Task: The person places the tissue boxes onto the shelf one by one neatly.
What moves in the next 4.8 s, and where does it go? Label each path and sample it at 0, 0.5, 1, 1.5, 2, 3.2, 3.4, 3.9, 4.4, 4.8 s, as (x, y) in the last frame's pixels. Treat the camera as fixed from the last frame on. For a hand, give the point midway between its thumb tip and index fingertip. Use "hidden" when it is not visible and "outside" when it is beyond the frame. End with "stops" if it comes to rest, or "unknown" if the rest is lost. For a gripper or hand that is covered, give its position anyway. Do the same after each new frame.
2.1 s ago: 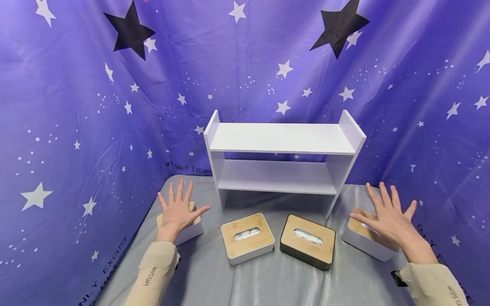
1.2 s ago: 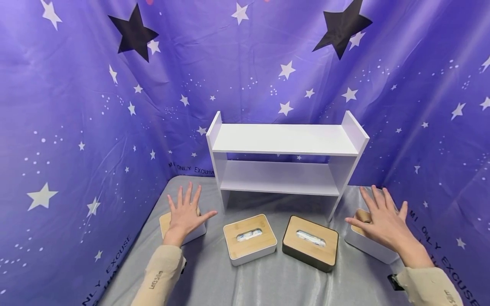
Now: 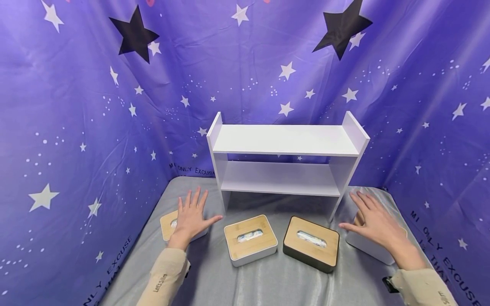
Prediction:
right hand: (352, 210) (347, 210) (343, 213) (340, 214) (335, 217) (319, 222) (317, 223) (310, 225) (305, 227) (301, 230)

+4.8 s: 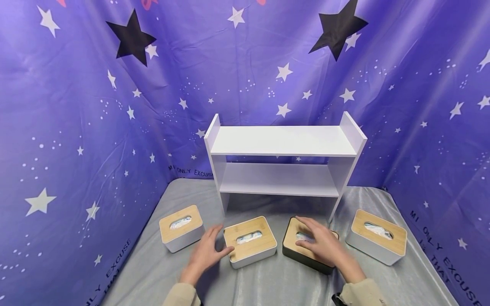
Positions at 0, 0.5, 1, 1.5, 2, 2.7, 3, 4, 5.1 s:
white tissue box with wooden lid: (250, 241) (250, 241) (250, 240) (249, 240) (248, 240) (247, 239) (247, 238) (248, 236) (252, 224)
left hand: (231, 238) (235, 243) (235, 245) (234, 244) (231, 244) (229, 244) (231, 246) (232, 241) (235, 227)
right hand: (300, 231) (295, 233) (284, 235) (275, 238) (271, 240) (269, 242) (268, 243) (271, 239) (278, 228)

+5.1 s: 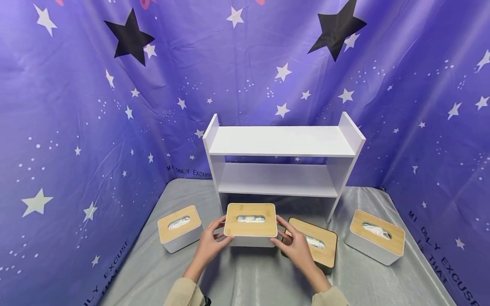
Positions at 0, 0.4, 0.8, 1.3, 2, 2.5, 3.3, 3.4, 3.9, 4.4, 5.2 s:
white tissue box with wooden lid: (251, 224) (253, 220) (255, 215) (255, 210) (255, 205) (256, 199) (255, 193) (255, 192) (252, 188) (251, 184) (250, 180)
left hand: (234, 227) (235, 222) (237, 217) (238, 213) (237, 207) (237, 202) (236, 195) (236, 194) (234, 191) (233, 187) (231, 184)
right hand: (277, 229) (280, 224) (282, 220) (284, 216) (284, 210) (286, 205) (284, 197) (283, 197) (280, 191) (279, 187) (277, 183)

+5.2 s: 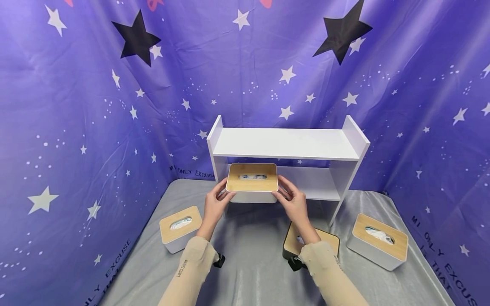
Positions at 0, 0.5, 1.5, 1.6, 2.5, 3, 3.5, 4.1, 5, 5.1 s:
left hand: (234, 185) (234, 184) (233, 185) (233, 185) (231, 191) (229, 190) (229, 189) (231, 192) (242, 203) (243, 203)
right hand: (280, 185) (279, 184) (277, 186) (277, 186) (278, 193) (277, 191) (275, 190) (274, 193) (281, 199) (282, 200)

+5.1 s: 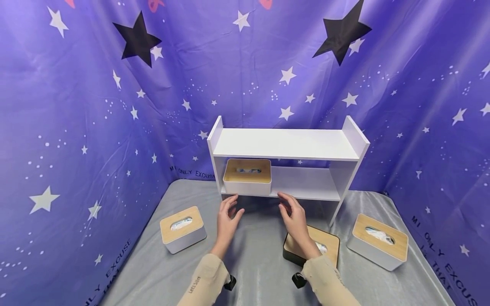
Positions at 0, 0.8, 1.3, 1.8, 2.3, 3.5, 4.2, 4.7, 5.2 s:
left hand: (244, 204) (259, 213) (270, 219) (277, 224) (284, 229) (295, 240) (297, 243) stops
right hand: (282, 200) (292, 204) (298, 205) (306, 210) (317, 214) (333, 227) (335, 234) (336, 239) (337, 243)

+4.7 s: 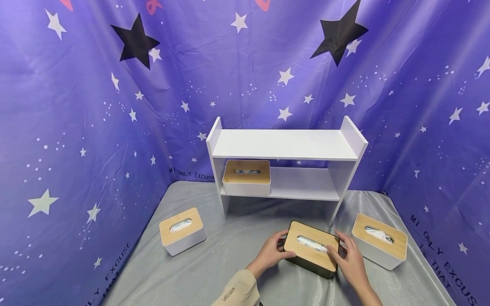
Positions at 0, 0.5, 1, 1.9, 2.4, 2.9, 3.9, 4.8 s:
dark green tissue box with wooden lid: (311, 248) (311, 248) (311, 248) (312, 247) (310, 247) (309, 245) (306, 240) (306, 233)
left hand: (296, 244) (296, 245) (295, 244) (293, 245) (292, 246) (290, 244) (288, 239) (287, 233)
right hand: (336, 239) (337, 243) (339, 249) (338, 258) (336, 256) (336, 254) (335, 245) (335, 239)

